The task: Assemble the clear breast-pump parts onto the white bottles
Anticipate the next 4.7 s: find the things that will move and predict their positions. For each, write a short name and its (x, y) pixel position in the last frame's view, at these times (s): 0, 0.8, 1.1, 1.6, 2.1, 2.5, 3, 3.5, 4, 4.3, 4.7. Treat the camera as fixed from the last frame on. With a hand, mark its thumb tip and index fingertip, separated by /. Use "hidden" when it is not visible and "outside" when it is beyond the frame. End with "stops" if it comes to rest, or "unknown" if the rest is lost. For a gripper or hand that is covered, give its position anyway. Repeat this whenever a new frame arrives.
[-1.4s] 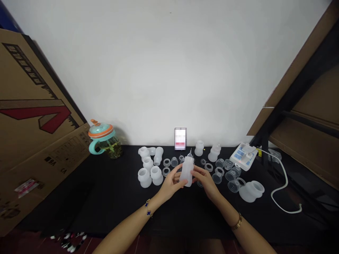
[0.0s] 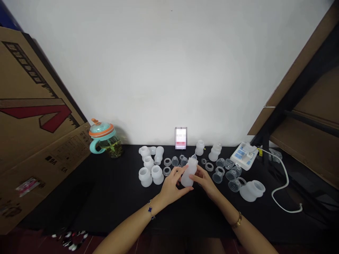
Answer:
clear dome bottle cap: (217, 178) (217, 178) (217, 178) (217, 178) (217, 178) (217, 178) (217, 178) (208, 171) (200, 165) (201, 163) (201, 161)
left hand: (192, 188)/(188, 166) (189, 181)/(187, 165) (186, 176)/(185, 163) (187, 178)/(185, 164) (189, 180)/(186, 167) (189, 180)/(187, 169) (188, 179)/(186, 170) (189, 179)/(187, 171) (189, 179)/(187, 170) (189, 179)/(187, 169) (187, 175)/(186, 166)
right hand: (189, 175)/(187, 165) (191, 171)/(191, 161) (193, 167)/(191, 159) (192, 171)/(191, 160) (189, 175)/(188, 163) (191, 172)/(187, 165) (212, 163)/(215, 161) (208, 175)/(206, 166) (198, 167)/(199, 159) (200, 164)/(202, 158) (204, 160)/(201, 155)

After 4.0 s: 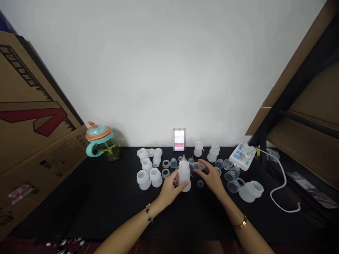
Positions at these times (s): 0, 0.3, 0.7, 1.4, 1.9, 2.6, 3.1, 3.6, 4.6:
white bottle with clear nipple: (184, 176) (185, 175) (183, 173) (180, 169) (181, 170) (183, 173) (184, 175) (185, 177) (186, 180)
clear dome bottle cap: (199, 167) (200, 164) (200, 163) (196, 164) (197, 164) (199, 164) (201, 163) (204, 161) (198, 164)
left hand: (188, 181)/(186, 172) (188, 181)/(186, 170) (186, 177)/(185, 168) (179, 170)/(183, 166) (180, 170)/(184, 168) (182, 173)/(186, 169) (184, 175)/(186, 176) (186, 177)/(188, 177) (187, 180)/(188, 179)
right hand: (196, 168)/(197, 160) (199, 165)/(201, 159) (203, 161)/(200, 156) (200, 163)/(197, 158) (201, 163)/(198, 157) (204, 161)/(200, 157) (206, 160)/(202, 158) (209, 159)/(208, 156) (202, 162)/(201, 156)

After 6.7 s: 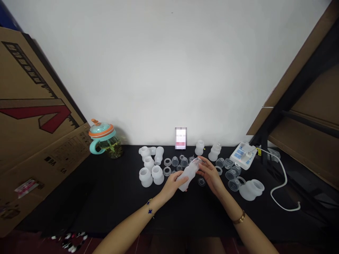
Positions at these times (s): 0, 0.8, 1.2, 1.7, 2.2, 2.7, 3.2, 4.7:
left hand: (189, 177)/(190, 177) (189, 178)/(190, 176) (188, 176)/(189, 177) (186, 174)/(189, 176) (186, 174)/(189, 178) (187, 176)/(190, 178) (186, 175)/(190, 177) (189, 181)/(188, 171)
right hand: (200, 164)/(198, 157) (199, 164)/(198, 157) (196, 167)/(197, 157) (194, 169)/(196, 157) stops

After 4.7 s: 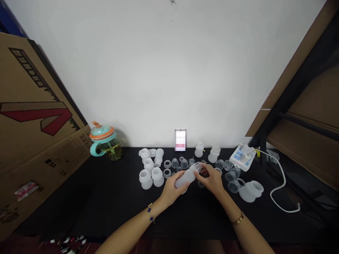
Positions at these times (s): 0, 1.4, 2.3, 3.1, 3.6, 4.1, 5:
white bottle with clear nipple: (185, 179) (185, 179) (186, 183) stops
left hand: (189, 183)/(188, 173) (181, 172)/(190, 176) (190, 187)/(189, 177) (183, 174)/(192, 180) (182, 174)/(193, 184) (184, 176)/(191, 179) (181, 172)/(194, 182)

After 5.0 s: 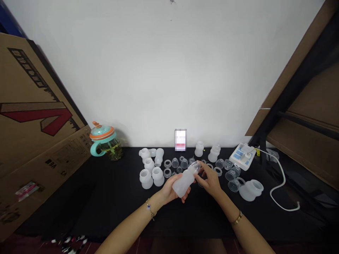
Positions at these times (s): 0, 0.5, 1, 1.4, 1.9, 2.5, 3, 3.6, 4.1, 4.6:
white bottle with clear nipple: (184, 183) (184, 183) (185, 177) (185, 177) (186, 178) (184, 175) (185, 178) (184, 180) (188, 178) (191, 176)
clear dome bottle cap: (194, 168) (195, 169) (195, 167) (196, 168) (196, 169) (194, 167) (196, 169) (195, 171) (196, 163) (194, 161)
left hand: (181, 171)/(194, 182) (181, 172)/(194, 183) (189, 183)/(187, 170) (189, 184)/(186, 169) (189, 184)/(186, 170) (188, 180)/(185, 170) (188, 184)/(186, 171) (186, 184)/(185, 171) (193, 193)/(187, 166) (196, 197)/(187, 166)
right hand: (195, 173)/(196, 162) (195, 174)/(195, 163) (194, 172)/(197, 160) (194, 172)/(198, 163) (195, 175)/(198, 164) (192, 174)/(198, 161) (194, 175)/(199, 165) (192, 177)/(197, 167) (196, 171)/(199, 155) (199, 166)/(197, 155)

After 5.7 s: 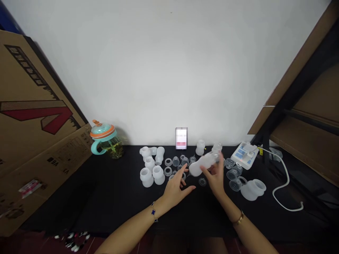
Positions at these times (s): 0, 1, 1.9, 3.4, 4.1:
white bottle with clear nipple: (201, 165) (229, 156) (226, 156) stops
clear dome bottle cap: (214, 156) (232, 150) stops
translucent screw ring: hidden (182, 176) (182, 176) (181, 175) (192, 165)
left hand: (193, 186)/(186, 164) (193, 190)/(195, 185) (193, 193)/(196, 187) (185, 189)/(186, 190) (183, 168)/(190, 179)
right hand: (202, 166)/(217, 152) (227, 152)/(238, 147) (225, 155)/(234, 148) (188, 184)/(182, 178) (193, 172)/(191, 168)

